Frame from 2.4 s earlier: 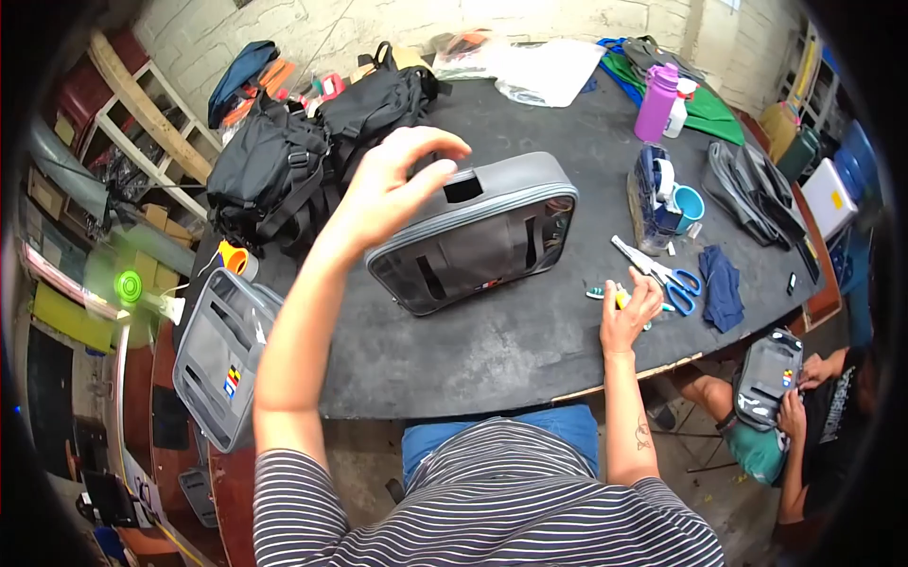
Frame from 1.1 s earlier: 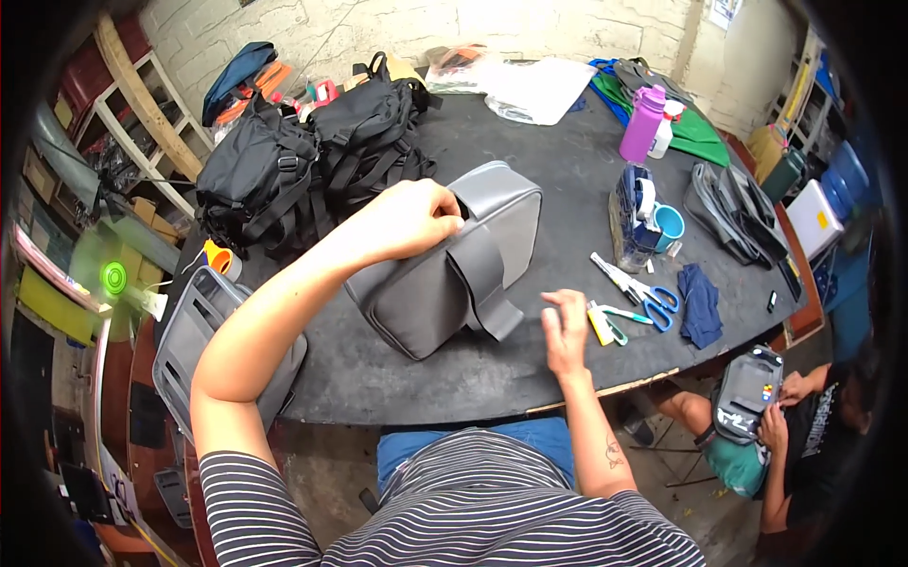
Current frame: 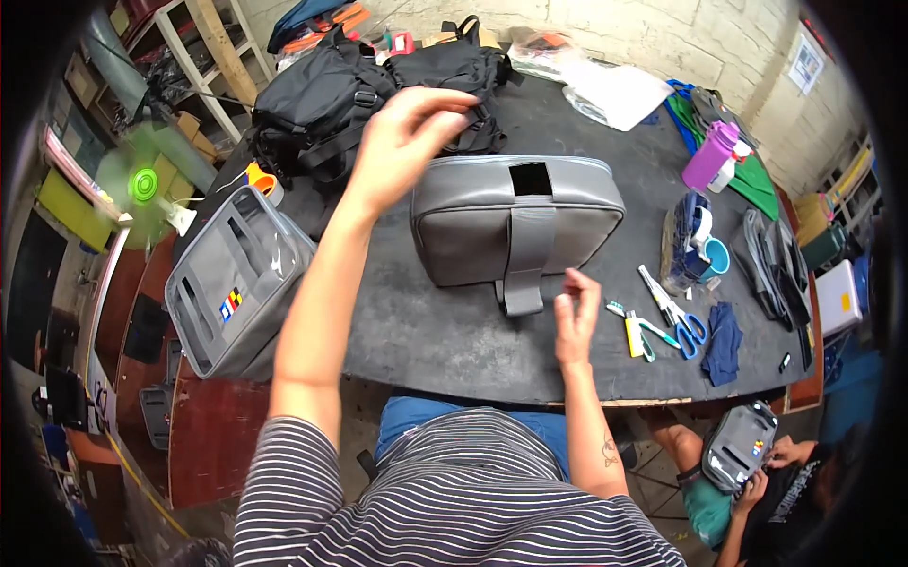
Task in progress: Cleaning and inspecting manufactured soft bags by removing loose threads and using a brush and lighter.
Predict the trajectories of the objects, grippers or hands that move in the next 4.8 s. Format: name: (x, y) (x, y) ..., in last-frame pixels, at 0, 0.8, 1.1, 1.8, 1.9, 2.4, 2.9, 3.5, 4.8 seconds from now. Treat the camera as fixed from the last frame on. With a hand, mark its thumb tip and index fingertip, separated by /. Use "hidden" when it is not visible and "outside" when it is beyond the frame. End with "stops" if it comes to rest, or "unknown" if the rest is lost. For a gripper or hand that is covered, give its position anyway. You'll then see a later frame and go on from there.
gray zippered bag with clear front and flag patch: (516, 223) (511, 246) (510, 248) (504, 256) (503, 260) (528, 296) (541, 287) (547, 283) (521, 252)
left hand: (459, 118)/(466, 103) (432, 271)/(422, 248) (408, 271)/(405, 252) (518, 305)/(520, 297) (512, 305)/(512, 301) (518, 352)/(517, 359) (547, 314)/(554, 264) (528, 172)/(553, 214) (543, 166)/(551, 173)
right hand: (557, 296)/(570, 272) (609, 265)/(598, 258) (622, 291)/(612, 283) (538, 284)/(537, 267) (530, 277)/(531, 274) (600, 82)/(603, 86) (576, 106)/(566, 109) (587, 134)/(560, 117) (538, 268)/(535, 271)

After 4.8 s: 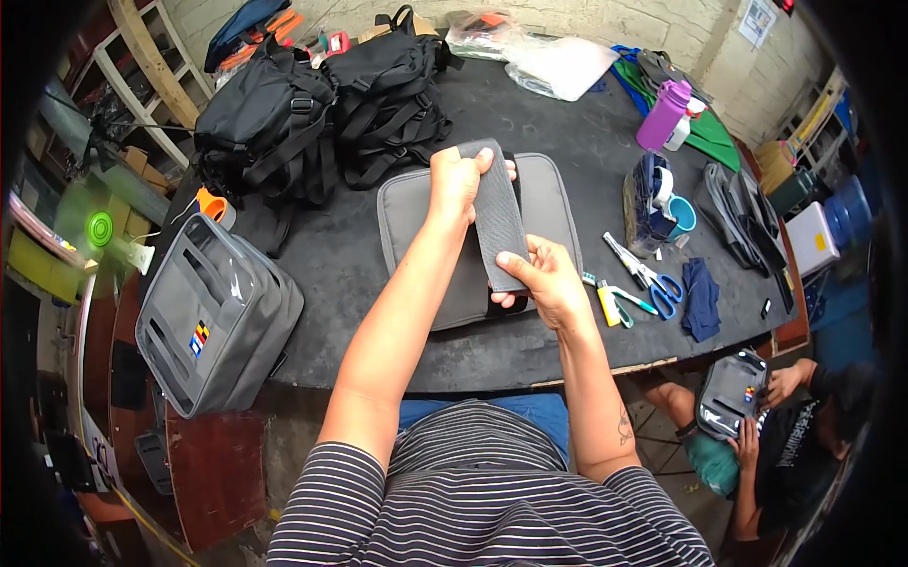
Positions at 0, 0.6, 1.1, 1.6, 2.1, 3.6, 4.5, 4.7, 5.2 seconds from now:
gray zippered bag with clear front and flag patch: (480, 238) (464, 252) (462, 257) (463, 253) (464, 248) (467, 246) (466, 244) (463, 249) (459, 254)
left hand: (491, 148)/(500, 153) (491, 246)/(443, 206) (486, 278)/(476, 242) (469, 257)/(469, 227) (469, 240)/(472, 219) (463, 224)/(465, 211) (481, 233)/(463, 209) (464, 217)/(452, 214) (435, 176)/(402, 172)
right hand: (499, 252)/(496, 256) (492, 159)/(479, 163) (480, 152)/(463, 159) (485, 228)/(477, 210) (492, 261)/(502, 234) (483, 275)/(501, 257) (485, 282)/(487, 241) (487, 288)/(479, 240) (485, 297)/(476, 246)

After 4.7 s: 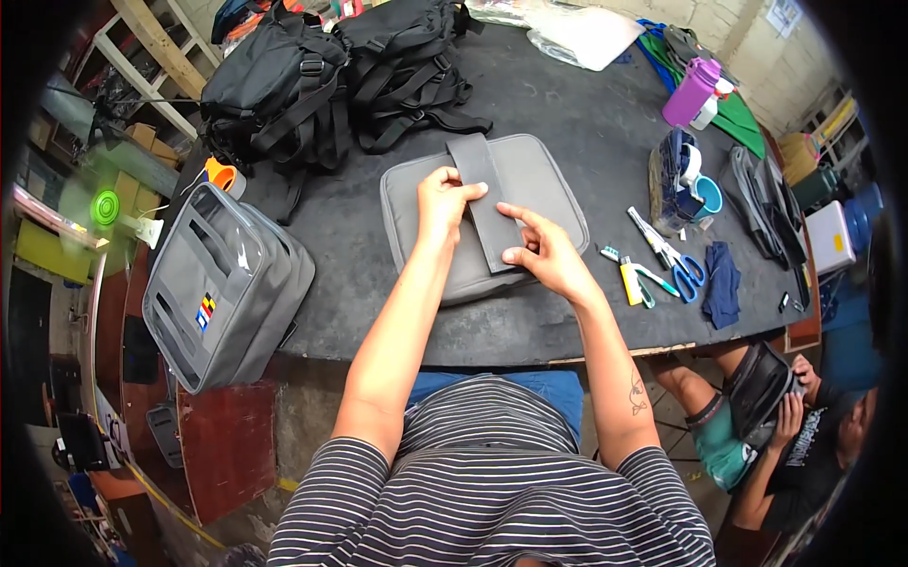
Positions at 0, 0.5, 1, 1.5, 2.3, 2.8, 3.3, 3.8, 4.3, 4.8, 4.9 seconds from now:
gray zippered bag with clear front and flag patch: (484, 217) (479, 222) (467, 205) (468, 204) (482, 204) (488, 204) (489, 204) (488, 204) stops
yellow lighter: (631, 282) (631, 282) (631, 282) (629, 277) (604, 274) stops
green thread snips: (645, 291) (645, 291) (645, 291) (639, 285) (631, 280) (564, 284) (554, 284) (554, 293) (522, 301) (613, 264) (613, 264)
left hand: (484, 184)/(472, 180) (455, 141)/(420, 135) (440, 114)/(416, 118) (459, 236)/(472, 209) (504, 237)/(519, 212) (515, 227)/(528, 211) (513, 230)/(524, 201) (508, 226)/(517, 196) (507, 225)/(514, 196) (497, 256)/(513, 240) (498, 250)/(514, 231)
right hand: (507, 259)/(501, 208) (505, 268)/(498, 214) (490, 243)/(488, 206) (622, 283)/(638, 267) (635, 294)/(638, 281) (565, 289)/(565, 269) (556, 286)/(555, 270) (556, 296)/(552, 277) (528, 306)/(523, 288) (629, 263)/(631, 256) (643, 275)/(649, 264)

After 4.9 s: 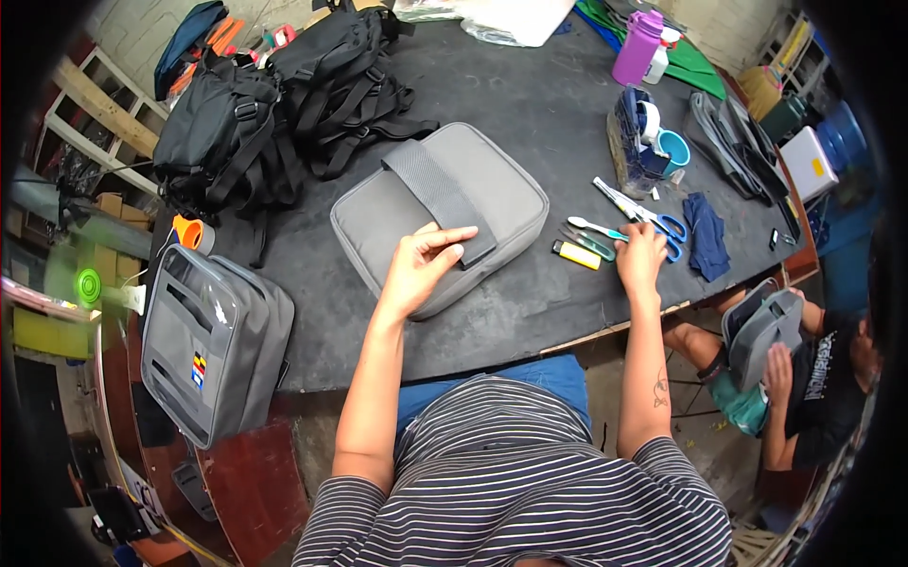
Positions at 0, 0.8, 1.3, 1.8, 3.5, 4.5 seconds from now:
gray zippered bag with clear front and flag patch: (440, 215) (431, 213) (429, 214) (429, 214) (428, 217) (425, 196)
white and teal toothbrush: (610, 232) (498, 238) (513, 226) (516, 225) (553, 206) (603, 244)
left hand: (462, 252)/(475, 230) (459, 240)/(463, 217) (461, 244)/(464, 220) (458, 247)/(463, 222) (452, 252)/(451, 237) (399, 156)/(429, 142)
right hand: (621, 243)/(624, 231) (507, 231)/(520, 220) (525, 223)/(542, 205) (524, 218)/(542, 204) (569, 205)/(582, 202) (470, 287)/(482, 262)

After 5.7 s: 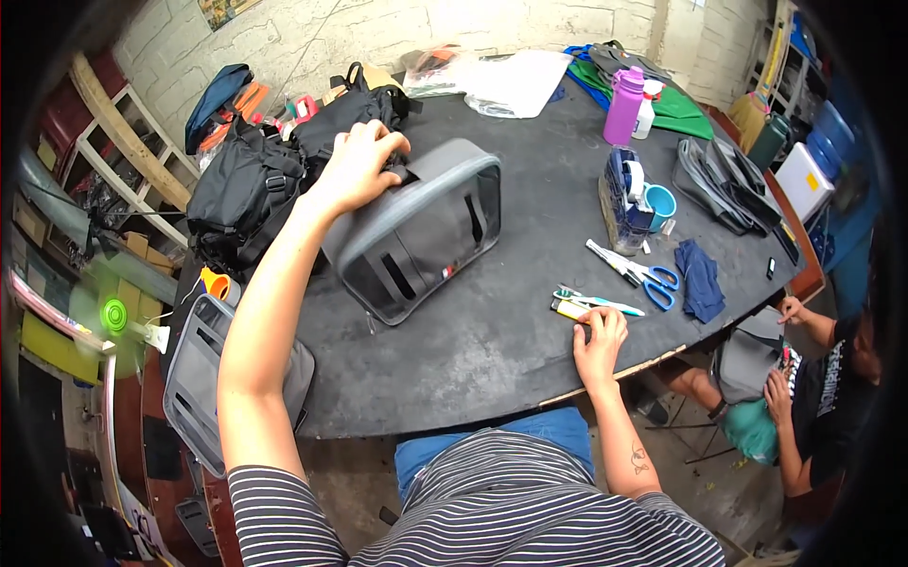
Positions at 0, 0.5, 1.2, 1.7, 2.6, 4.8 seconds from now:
gray zippered bag with clear front and flag patch: (417, 234) (415, 233) (394, 238) (205, 336) (204, 364) hidden
left hand: (405, 182)/(406, 158) (437, 196)/(425, 160) (398, 185)/(405, 148) (129, 296)/(133, 238) (135, 322)/(118, 299) (322, 516)/(325, 520)
right hand: (579, 330)/(584, 320) (577, 329)/(584, 318) (575, 327)/(580, 321) (585, 324)/(588, 317) (442, 344)/(441, 333) (354, 425)/(342, 418)

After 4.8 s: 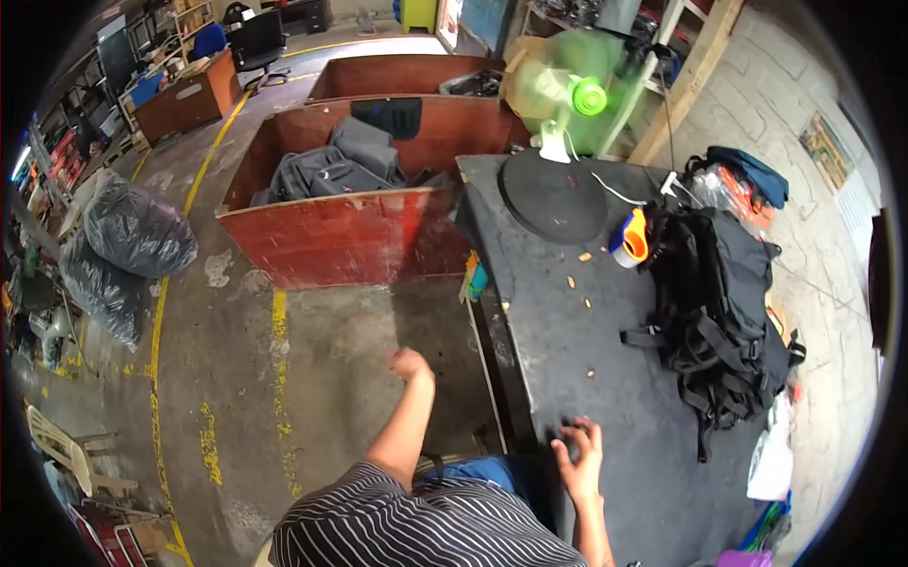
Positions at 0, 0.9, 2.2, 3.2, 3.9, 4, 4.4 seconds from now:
left hand: (361, 348)/(353, 347) outside (645, 523)/(666, 504) (645, 529)/(664, 509) (644, 531)/(664, 511) (644, 531)/(664, 511) (652, 530)/(671, 507)
right hand: (541, 445)/(547, 432) (632, 540)/(637, 543) outside unknown

